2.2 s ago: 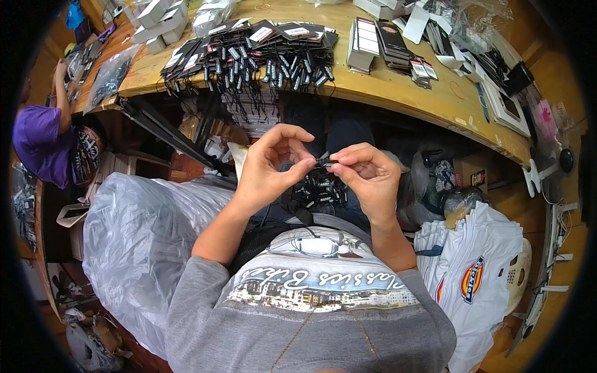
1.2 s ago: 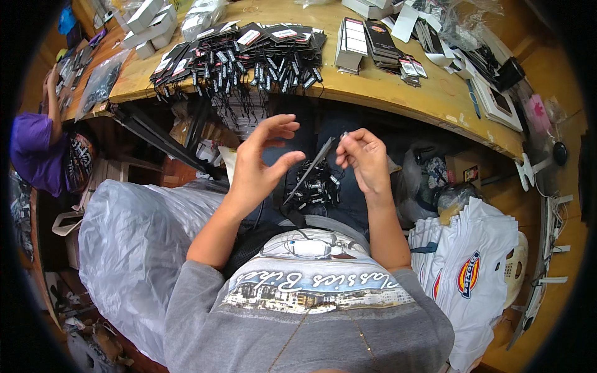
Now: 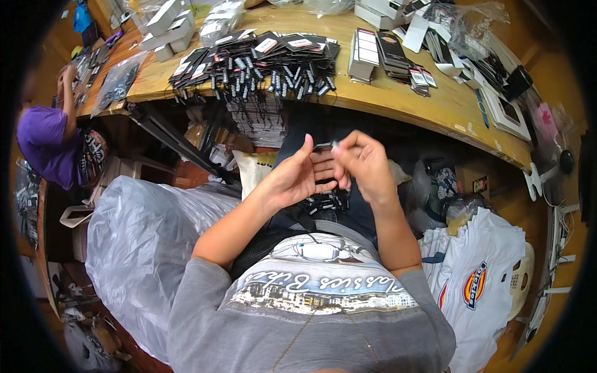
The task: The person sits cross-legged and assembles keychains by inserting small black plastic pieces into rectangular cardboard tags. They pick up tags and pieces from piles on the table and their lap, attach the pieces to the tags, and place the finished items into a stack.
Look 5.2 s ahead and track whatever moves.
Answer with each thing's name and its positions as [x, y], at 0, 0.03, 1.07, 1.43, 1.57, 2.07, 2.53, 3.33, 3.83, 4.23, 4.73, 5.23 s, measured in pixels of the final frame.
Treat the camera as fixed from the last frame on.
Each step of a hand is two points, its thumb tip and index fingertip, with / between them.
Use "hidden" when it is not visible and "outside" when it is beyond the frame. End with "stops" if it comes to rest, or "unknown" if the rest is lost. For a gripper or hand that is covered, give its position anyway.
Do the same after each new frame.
strung hang tag set: [323, 147] [322, 142] [152, 59] [172, 69] stops
long white label tag: hidden hidden hidden hidden hidden [377, 49] [377, 49] [369, 45] [359, 39] [339, 115] [346, 125] [351, 124]
left hand: [306, 137]/[340, 157] [301, 133]/[337, 152] [141, 83]/[141, 79] [157, 76]/[158, 72] [167, 77]/[165, 73] [166, 56]/[158, 45] [272, 178]/[277, 168] [331, 176]/[333, 166] [319, 80]/[350, 87] [340, 99]/[345, 90] [334, 99]/[349, 100] [338, 98]/[354, 99]
right hand: [341, 142]/[345, 147] [333, 154]/[337, 156] [479, 232]/[487, 236] [496, 332]/[499, 339] [494, 332]/[499, 339] [500, 331]/[506, 336] [509, 323]/[517, 326] [365, 62]/[366, 49] [369, 80]/[362, 64] [397, 58]/[397, 43] [402, 64]/[401, 64] [409, 70]/[409, 66]

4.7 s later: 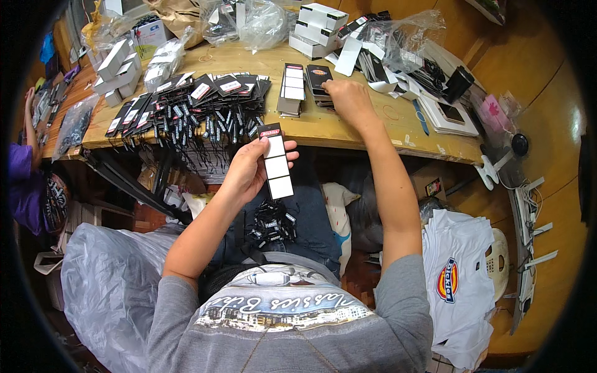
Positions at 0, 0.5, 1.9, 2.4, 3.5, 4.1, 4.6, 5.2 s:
long white label tag: [276, 161] [281, 160] [286, 203] [283, 207] [282, 208] [257, 202] [228, 209] [254, 248]
black Dickies tag: [319, 77] [322, 80] [286, 170] [282, 171] [287, 176] [266, 179] [237, 188] [275, 237]
small barcode tag: hidden hidden hidden hidden [376, 108] [266, 173] [236, 180] [280, 234]
black string with plastic seal: hidden hidden hidden hidden hidden hidden [290, 217] [294, 202]
left hand: [266, 137]/[282, 135] [270, 135]/[286, 133] [276, 155]/[290, 152] [272, 156]/[286, 154] [282, 163]/[292, 158] [263, 167]/[267, 158] [233, 173]/[240, 166] [280, 230]/[286, 228]
right hand: [332, 91]/[332, 91] [338, 96]/[338, 93] [337, 108]/[330, 96] [350, 78]/[351, 75] [379, 104]/[383, 99] [288, 161]/[293, 156] [295, 218]/[295, 214] [298, 207]/[298, 195]

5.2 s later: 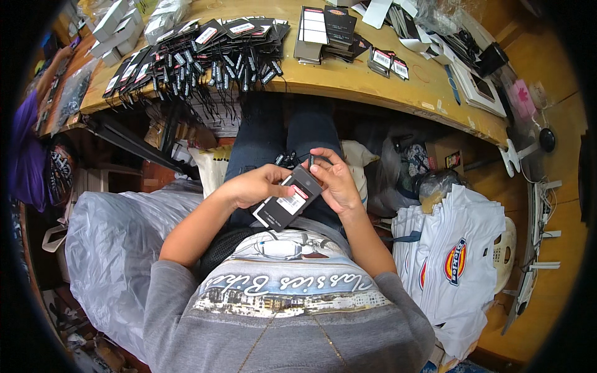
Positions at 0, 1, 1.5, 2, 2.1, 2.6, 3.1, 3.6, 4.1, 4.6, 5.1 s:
long white label tag: [263, 213] [198, 266] [159, 267] [159, 252] [156, 250] [175, 250] [105, 199] [237, 213] [222, 195] [209, 206] [219, 182]
black Dickies tag: [288, 200] [204, 275] [170, 287] [173, 271] [169, 269] [192, 272] [106, 220] [265, 204] [249, 183] [229, 197] [241, 160]
small barcode tag: [294, 197] hidden hidden hidden hidden hidden hidden [268, 206] [250, 185] [229, 198] [245, 157]
black string with plastic seal: [311, 160] [305, 164] [309, 168] [304, 167] [304, 161] [293, 175] [292, 187] [305, 157] [337, 123] [320, 148] hidden
left hand: [294, 192]/[301, 189] [201, 251]/[211, 270] [164, 261]/[175, 279] [162, 245]/[173, 263] [156, 243]/[167, 261] [183, 230]/[194, 255] [79, 210]/[82, 215] [267, 205]/[276, 199] [254, 184]/[262, 176] [230, 199]/[236, 192] [247, 151]/[255, 138]
right hand: [315, 166]/[316, 153] [311, 160]/[313, 157] [320, 168]/[320, 163] [308, 174]/[309, 167] [306, 175]/[305, 168] [299, 186]/[295, 169] [296, 190]/[286, 185] [297, 155]/[269, 165] [335, 127]/[321, 124] [382, 118]/[368, 111] [363, 138]/[356, 119]

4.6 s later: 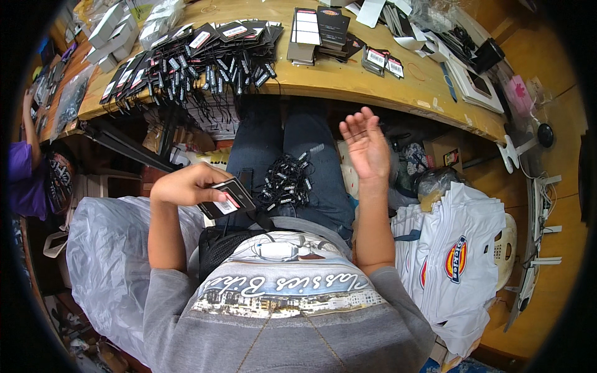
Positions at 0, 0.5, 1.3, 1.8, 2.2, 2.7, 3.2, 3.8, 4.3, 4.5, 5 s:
long white label tag: [207, 209] [217, 185] [263, 123] [278, 138] [272, 135] [288, 154] [288, 149] [269, 190] [251, 177] [248, 177] [247, 180]
black Dickies tag: [227, 200] [238, 163] [264, 138] [280, 142] [279, 143] [291, 153] [293, 154] [284, 171] [256, 167] [255, 169] [259, 174]
small barcode tag: [227, 200] [241, 159] [286, 143] [287, 147] [288, 151] [293, 155] [295, 156] [283, 172] [262, 158] [260, 159] [276, 164]
black string with plastic seal: [316, 149] hidden hidden hidden hidden hidden hidden [299, 160] [287, 167] [298, 158] [290, 154]
left hand: [227, 201]/[233, 194] [244, 154]/[252, 141] [280, 144]/[273, 131] [282, 148]/[282, 138] [271, 152]/[270, 143] [275, 159]/[287, 146] [270, 158]/[278, 147] [274, 152]/[279, 149] [256, 139]/[253, 141] [256, 147]/[253, 147] [235, 125]/[244, 128]
right hand: [378, 118]/[364, 111] [359, 138]/[351, 119] [297, 147]/[303, 144] [298, 145]/[304, 143] [300, 153]/[307, 150] [297, 154]/[307, 151] [295, 161]/[306, 159] [290, 164]/[300, 161] [293, 167]/[290, 160] [293, 167]/[288, 149] [295, 169]/[292, 153]

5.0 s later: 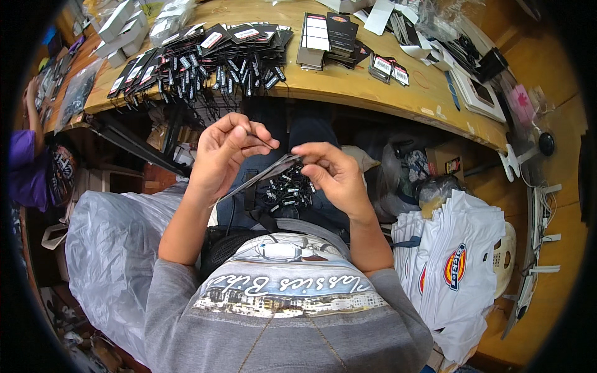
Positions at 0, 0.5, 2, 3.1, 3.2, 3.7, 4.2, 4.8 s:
long white label tag: [254, 180] [274, 181] [296, 168] [306, 144] [312, 143] [335, 174] [303, 90] [125, 54]
black Dickies tag: [266, 174] [284, 177] [302, 164] [309, 145] [313, 148] [333, 176] [262, 110] [116, 71]
small barcode tag: [283, 166] hidden hidden [312, 147] [315, 151] [289, 148] [255, 145] [114, 82]
black string with plastic seal: [297, 156] [317, 159] [335, 126] [333, 121] [326, 132] [293, 164] [256, 202] [117, 108]
left hand: [245, 126]/[252, 129] [271, 142]/[281, 138] [312, 146]/[318, 131] [298, 153]/[299, 129] [287, 130]/[306, 143] [302, 171]/[308, 186] [246, 136]/[265, 120] [112, 81]/[108, 79]
right hand: [301, 171]/[299, 155] [317, 163]/[316, 152] [333, 135]/[341, 130] [337, 125]/[343, 124] [329, 138]/[333, 133] [280, 215]/[271, 206] [276, 227]/[264, 213] [285, 216]/[270, 201]

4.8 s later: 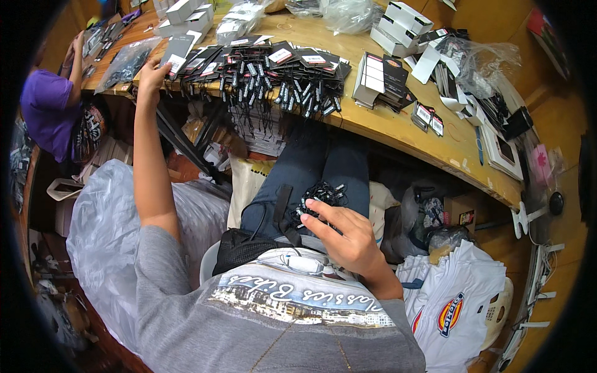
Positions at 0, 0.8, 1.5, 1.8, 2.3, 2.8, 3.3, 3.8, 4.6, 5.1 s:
long white label tag: [191, 41] [189, 60] [189, 60] [189, 60] hidden hidden hidden hidden hidden hidden
black Dickies tag: [176, 54] [195, 57] [195, 57] [195, 57] hidden hidden hidden hidden hidden hidden
small barcode tag: [174, 64] [188, 63] [188, 63] [188, 63] hidden hidden hidden hidden hidden hidden
long white label tag: [373, 73] [373, 73] [375, 69] [389, 62] [384, 100] [363, 147] [364, 140] [324, 136] [290, 219] [326, 158]
black Dickies tag: [395, 76] [395, 76] [408, 66] [423, 65] [417, 105] [384, 149] [361, 171] [321, 171] [311, 218] [328, 191]
small barcode tag: hidden hidden hidden hidden [435, 126] [439, 129] [359, 162] [319, 161] [311, 220] [326, 182]
black string with plastic seal: hidden hidden hidden hidden hidden hidden hidden [340, 193] [356, 192] [354, 188]
left hand: [170, 62]/[165, 59] [365, 63]/[360, 39] [373, 74]/[370, 45] [389, 45]/[385, 30] [398, 76]/[394, 70] [373, 124]/[372, 116] [358, 151]/[357, 147] [318, 147]/[321, 144] [317, 214]/[323, 211] [328, 168]/[329, 164]
right hand: [320, 232]/[311, 215] [395, 67]/[407, 57] [404, 55]/[419, 51] [420, 52]/[428, 45] [438, 122]/[443, 116] [447, 125]/[450, 124] [369, 156]/[377, 154] [341, 187]/[343, 183] [399, 177]/[394, 170] [400, 181]/[399, 179]

